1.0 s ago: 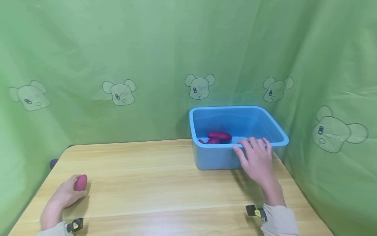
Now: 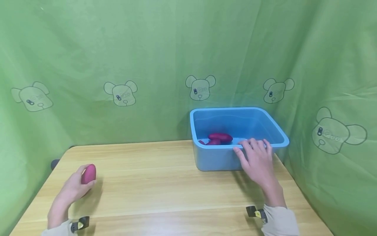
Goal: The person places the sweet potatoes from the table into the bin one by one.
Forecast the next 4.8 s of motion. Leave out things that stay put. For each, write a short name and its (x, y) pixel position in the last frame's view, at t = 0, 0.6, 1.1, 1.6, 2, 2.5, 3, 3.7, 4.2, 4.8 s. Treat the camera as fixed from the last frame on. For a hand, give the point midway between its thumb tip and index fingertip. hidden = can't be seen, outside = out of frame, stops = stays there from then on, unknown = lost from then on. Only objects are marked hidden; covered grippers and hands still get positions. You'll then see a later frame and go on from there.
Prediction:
purple-red sweet potato: (88, 174) (90, 170) (91, 166) (92, 163) (95, 159) (99, 156) (106, 152) (114, 150) (119, 148) (126, 146)
left hand: (103, 170) (104, 165) (105, 163) (107, 160) (110, 156) (115, 153) (121, 149) (129, 146) (133, 145) (141, 143)

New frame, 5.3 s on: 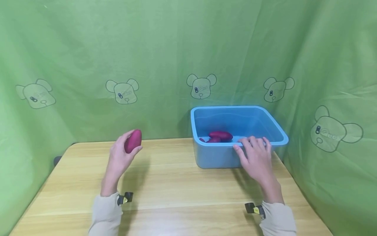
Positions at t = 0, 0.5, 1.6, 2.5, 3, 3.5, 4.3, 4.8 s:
purple-red sweet potato: (133, 141) (139, 137) (161, 133) (180, 131) (190, 129) (196, 126) (212, 123) (218, 128)
left hand: (148, 138) (154, 134) (176, 131) (195, 129) (203, 128) (208, 125) (223, 124) (226, 128)

